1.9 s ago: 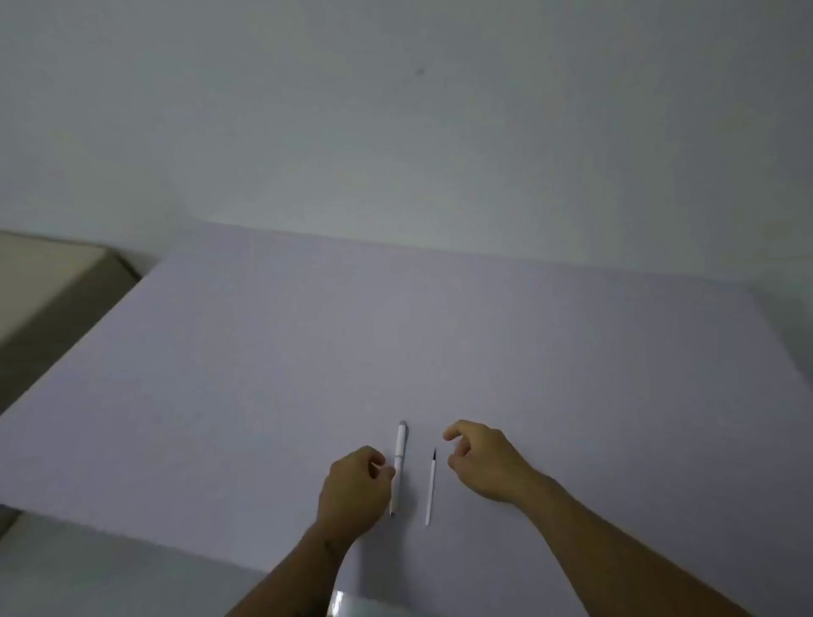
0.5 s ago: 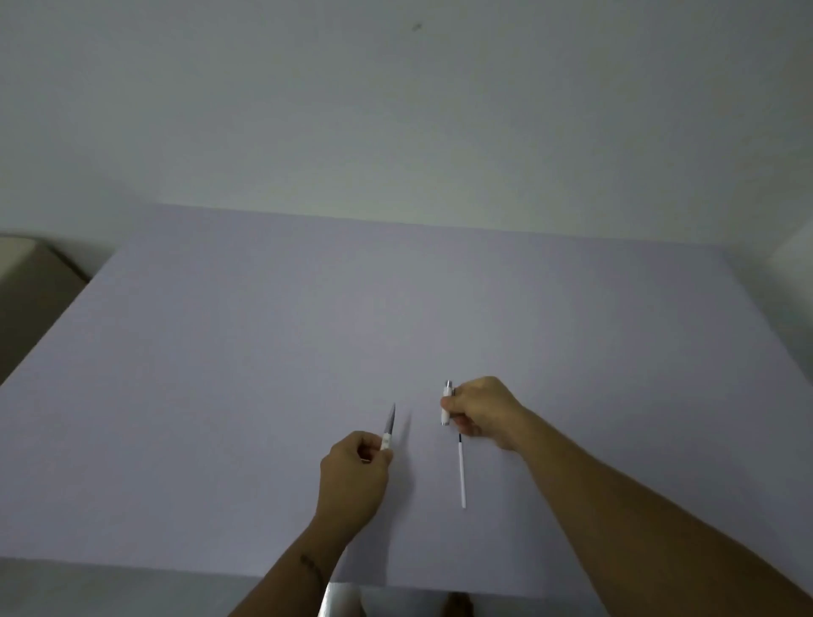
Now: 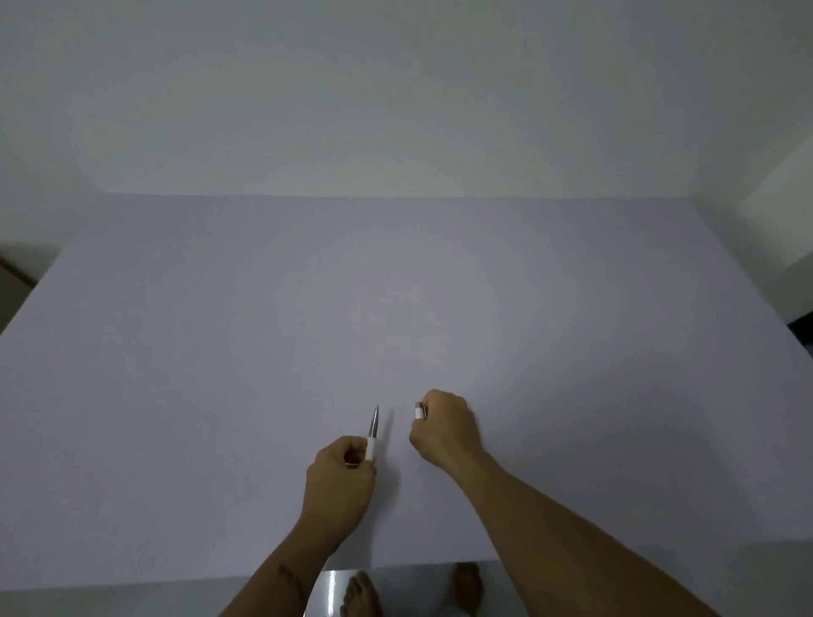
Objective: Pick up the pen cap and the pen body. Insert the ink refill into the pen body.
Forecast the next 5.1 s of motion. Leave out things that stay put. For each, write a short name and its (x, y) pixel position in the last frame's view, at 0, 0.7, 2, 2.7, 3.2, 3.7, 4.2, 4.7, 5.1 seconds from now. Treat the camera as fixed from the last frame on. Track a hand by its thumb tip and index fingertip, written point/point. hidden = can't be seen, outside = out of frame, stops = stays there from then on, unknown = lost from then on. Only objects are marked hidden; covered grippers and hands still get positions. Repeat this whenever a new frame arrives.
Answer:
white pen body: (370, 452) (386, 421) (392, 400) (391, 401) (388, 399) (387, 396) stops
white pen cap: (420, 412) (414, 434) stops
silver pen tip cone: (375, 422) (398, 396) (419, 380) (420, 378) (416, 378) (415, 376) (413, 373) stops
left hand: (367, 458)/(377, 452) (387, 433)/(385, 426) (382, 402)/(396, 404) (381, 402)/(394, 403) (378, 402)/(391, 403) (375, 397)/(387, 398) (372, 395)/(386, 395) stops
right hand: (422, 417)/(424, 418) (396, 395)/(395, 408) (408, 382)/(402, 384) (414, 381)/(402, 380) (406, 384)/(394, 382) (408, 381)/(396, 378) (406, 381)/(394, 373) stops

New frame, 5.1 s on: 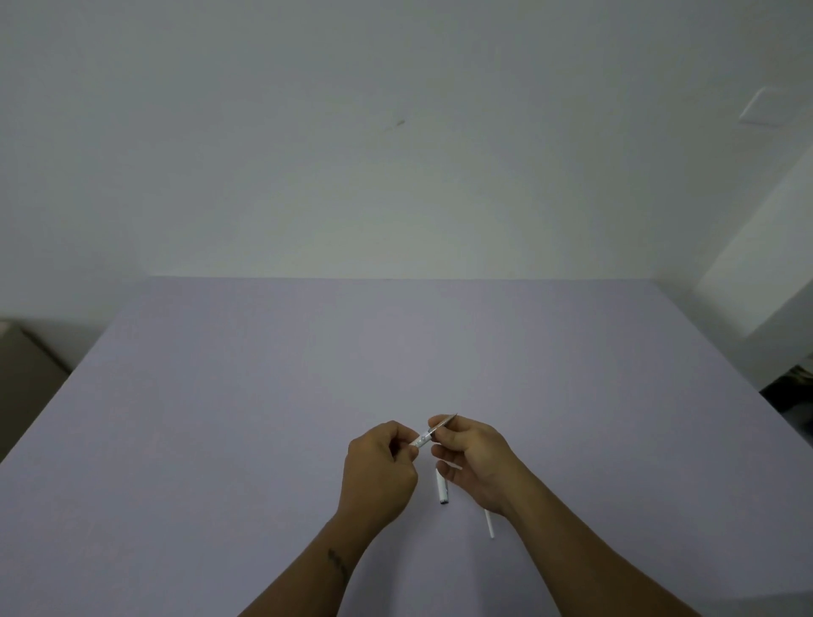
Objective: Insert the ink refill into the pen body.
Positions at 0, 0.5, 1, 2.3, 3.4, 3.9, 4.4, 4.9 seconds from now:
white pen body: (418, 444) (417, 450) (418, 451) (416, 451) (416, 453) (410, 450) (410, 448) (418, 463)
silver pen tip cone: (441, 425) (441, 432) (441, 435) (441, 434) (443, 432) (445, 415) (463, 423) (456, 465)
left hand: (408, 448)/(420, 445) (409, 455)/(419, 453) (408, 456)/(418, 456) (405, 456)/(418, 457) (405, 458)/(417, 458) (401, 454)/(414, 452) (410, 454)/(411, 453) (419, 469)/(419, 467)
right hand: (435, 431)/(424, 426) (437, 434)/(425, 427) (433, 439)/(424, 435) (438, 443)/(424, 433) (439, 440)/(423, 433) (446, 419)/(431, 409) (463, 427)/(452, 424) (462, 479)/(466, 483)

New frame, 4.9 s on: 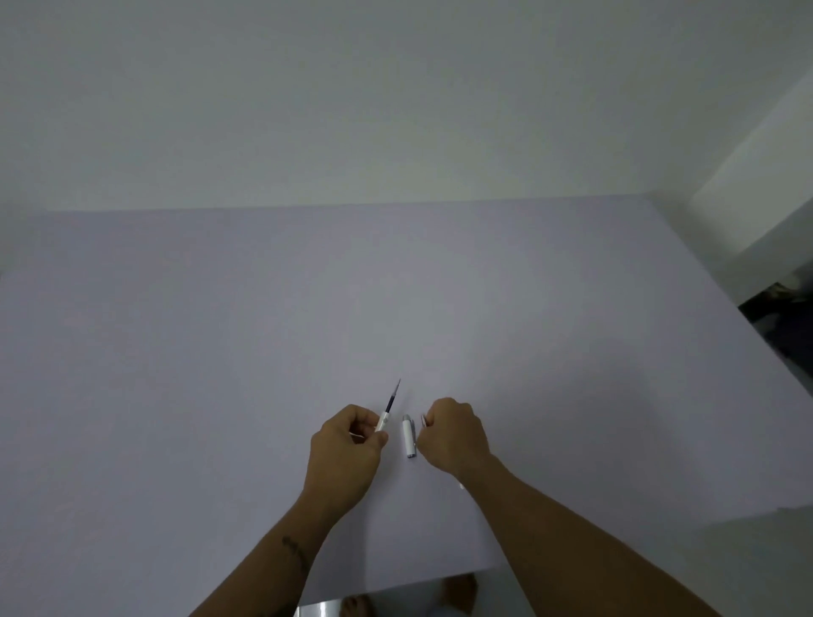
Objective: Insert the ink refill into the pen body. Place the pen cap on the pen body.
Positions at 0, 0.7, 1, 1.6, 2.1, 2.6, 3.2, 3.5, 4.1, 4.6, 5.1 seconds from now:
white pen body: (380, 425) (405, 424) (412, 441) (409, 450) (409, 447) (410, 458) (413, 451) (404, 447) (390, 443) stops
silver pen tip cone: (424, 421) (435, 427) (435, 427) (435, 427) (435, 427) (435, 427) (435, 427) (435, 427) (431, 426) (438, 397) (442, 392)
white ink refill with black tip: (460, 485) (460, 485) (460, 485) (460, 485) (453, 441) (444, 399) (427, 407) (411, 415) (390, 423) (402, 413) (412, 420)
translucent ink refill with dark tip: (393, 398) (418, 399) (474, 406) (483, 446) (476, 421) hidden hidden hidden hidden hidden hidden
left hand: (381, 431)/(381, 430) (404, 429)/(407, 428) (414, 445)/(413, 446) (407, 457)/(409, 459) (405, 449)/(410, 448) (404, 464)/(411, 464) (407, 458)/(414, 458) (402, 449)/(405, 452) (386, 445)/(391, 445) (391, 446)/(391, 448) (392, 451)/(395, 450)
right hand: (432, 433)/(436, 438) (416, 400)/(410, 406) (473, 389)/(469, 399) (480, 428)/(486, 429) (455, 453)/(461, 451) (444, 408)/(446, 424) (423, 423)/(421, 434) (467, 431)/(454, 409) (437, 428)/(446, 428) (440, 401)/(435, 399) (441, 397)/(436, 393)

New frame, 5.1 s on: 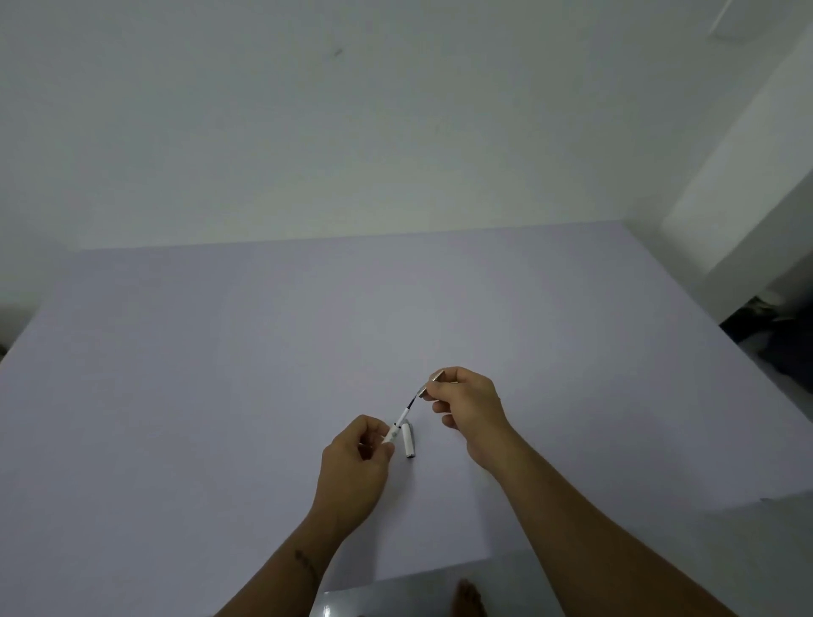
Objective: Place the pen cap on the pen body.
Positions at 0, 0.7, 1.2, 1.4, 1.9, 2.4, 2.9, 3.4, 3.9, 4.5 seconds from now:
silver pen tip cone: (431, 383) (413, 404) (409, 404) (407, 400) (414, 407) (415, 405) (413, 404) (411, 406) stops
left hand: (389, 442)/(392, 441) (387, 428)/(389, 427) (381, 428)/(385, 430) (381, 428)/(385, 427) (388, 435)/(394, 437) (390, 434)/(395, 434) (389, 435)/(395, 436) (386, 435)/(390, 435) stops
right hand: (431, 391)/(426, 387) (412, 415)/(404, 413) (397, 397)/(402, 414) (407, 409)/(392, 403) (403, 405)/(416, 420) (406, 406)/(408, 418) (410, 408)/(403, 412) (404, 409)/(401, 417) (401, 410)/(402, 419) (393, 412)/(406, 426)

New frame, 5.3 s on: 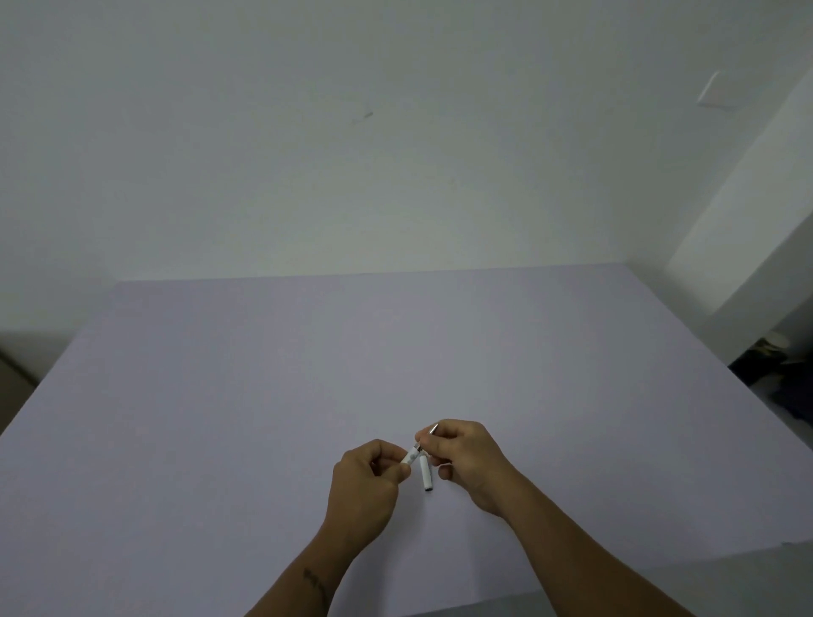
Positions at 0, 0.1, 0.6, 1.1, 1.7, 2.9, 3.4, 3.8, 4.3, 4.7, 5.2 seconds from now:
right hand: (420, 439)/(416, 448) (418, 436)/(427, 452) (422, 433)/(425, 448) (421, 432)/(432, 445) (414, 423)/(413, 438) (413, 427)/(409, 439) (413, 428)/(407, 437) (411, 419)/(422, 443) (417, 430)/(424, 447) (417, 433)/(422, 448) (409, 434)/(411, 448)

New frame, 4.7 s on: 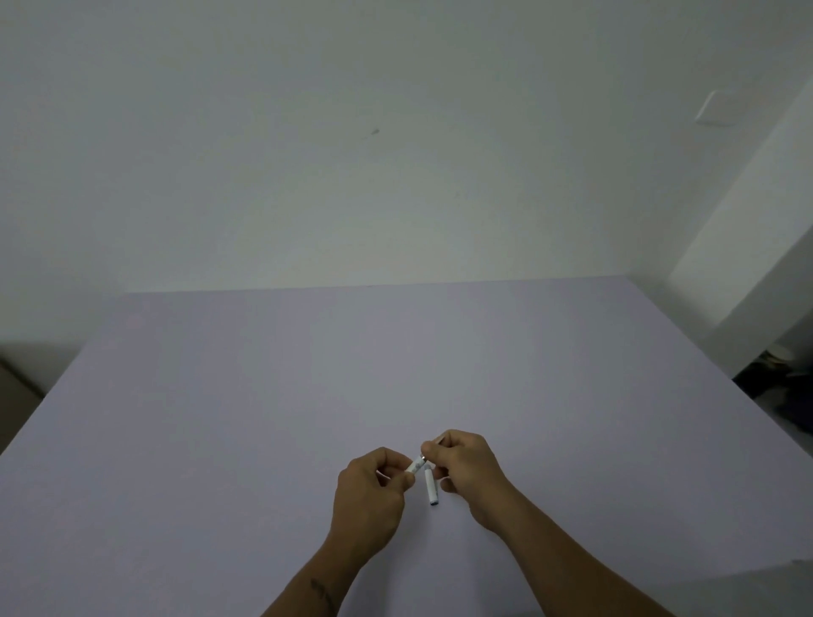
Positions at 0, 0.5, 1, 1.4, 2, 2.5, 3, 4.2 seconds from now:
white pen body: (414, 467) (409, 471) (368, 492) (362, 493) (375, 477) (380, 472) (386, 471) (465, 527)
white pen cap: (431, 486) (431, 486) (429, 482) (416, 472) (407, 416) (397, 434) (404, 433) (450, 475)
silver pen tip cone: (434, 447) (426, 450) (375, 463) (371, 464) (387, 449) hidden hidden hidden
left hand: (410, 472)/(416, 471) (405, 477)/(411, 476) (364, 499)/(371, 487) (362, 503)/(367, 495) (375, 486)/(379, 477) (378, 483)/(382, 473) (388, 481)/(385, 472) (396, 522)/(378, 481)
right hand: (423, 447)/(428, 462) (416, 448)/(417, 462) (432, 471)/(442, 486) (414, 457)/(423, 475) (408, 405)/(409, 416) (395, 429)/(397, 439) (395, 448)/(392, 457) (454, 496)/(460, 483)

